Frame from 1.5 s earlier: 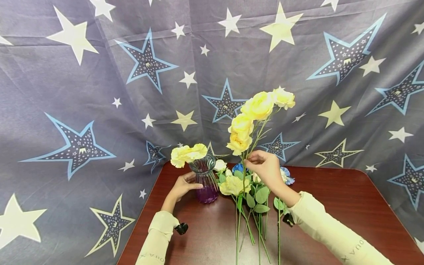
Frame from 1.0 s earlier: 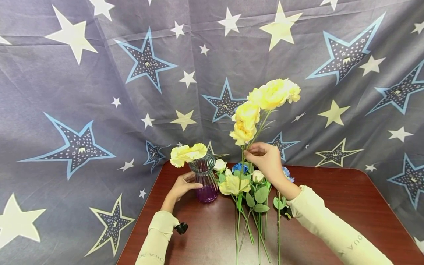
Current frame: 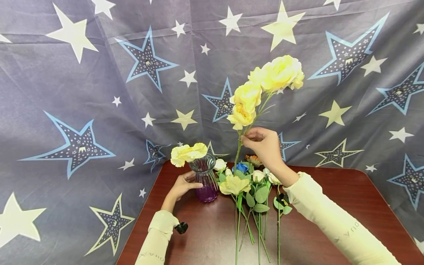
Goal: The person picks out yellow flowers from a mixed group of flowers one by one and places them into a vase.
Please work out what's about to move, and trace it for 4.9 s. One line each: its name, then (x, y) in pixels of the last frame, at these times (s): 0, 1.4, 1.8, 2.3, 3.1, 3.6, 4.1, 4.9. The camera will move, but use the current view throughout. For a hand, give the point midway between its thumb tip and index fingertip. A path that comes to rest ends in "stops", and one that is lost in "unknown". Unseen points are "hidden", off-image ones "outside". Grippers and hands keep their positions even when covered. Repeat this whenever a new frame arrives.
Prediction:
tall yellow rose spray: (250, 96) (261, 89) (258, 91) (251, 93) (245, 97) (239, 101) (232, 106) (220, 115)
right hand: (236, 137) (231, 125) (227, 127) (224, 129) (220, 132) (217, 135) (214, 137) (207, 146)

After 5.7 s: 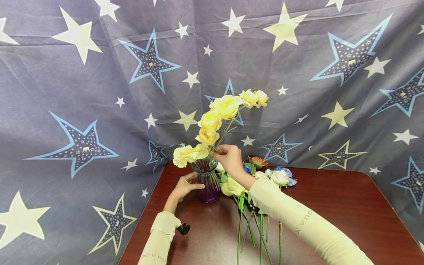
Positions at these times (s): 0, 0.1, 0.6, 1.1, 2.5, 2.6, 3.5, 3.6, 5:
tall yellow rose spray: (214, 120) (213, 122) (210, 124) (206, 124) (198, 125) (198, 124) (202, 126) (200, 126) (197, 130)

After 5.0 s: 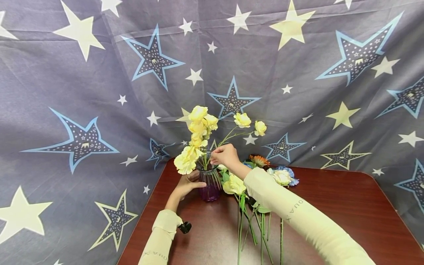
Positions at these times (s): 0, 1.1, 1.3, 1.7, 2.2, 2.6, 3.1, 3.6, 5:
right hand: (206, 155) (218, 174) (221, 181) (225, 194) (227, 202) (229, 209) (232, 211) (233, 213) (231, 209)

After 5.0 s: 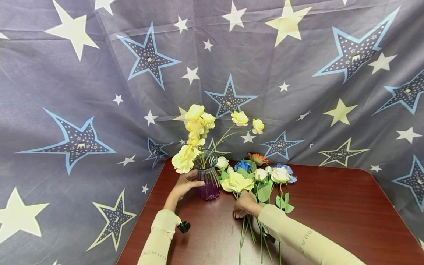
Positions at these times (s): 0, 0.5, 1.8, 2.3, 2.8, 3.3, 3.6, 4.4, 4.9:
short pale yellow ruffled flower: (237, 183) (237, 182) (237, 174) (236, 171) (235, 168) (237, 157) (241, 152) (243, 136) (244, 128)
right hand: (230, 207) (229, 207) (234, 200) (234, 198) (237, 195) (242, 184) (243, 179) (242, 165) (238, 157)

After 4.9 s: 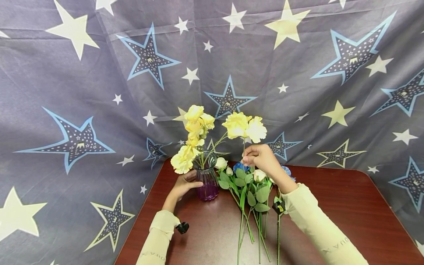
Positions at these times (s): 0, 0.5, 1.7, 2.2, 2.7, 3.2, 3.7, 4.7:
short pale yellow ruffled flower: (244, 128) (242, 122) (236, 114) (231, 113) (227, 117) (221, 122) (218, 129) (212, 137)
right hand: (237, 158) (233, 151) (221, 142) (216, 140) (211, 142) (208, 146) (206, 151) (206, 159)

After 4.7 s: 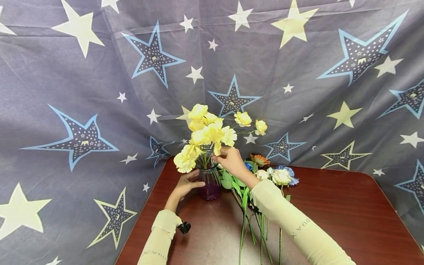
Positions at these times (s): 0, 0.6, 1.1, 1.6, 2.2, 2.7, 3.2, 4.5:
short pale yellow ruffled flower: (215, 136) (218, 136) (224, 137) (226, 139) (221, 138) (213, 139) (206, 140) (200, 153)

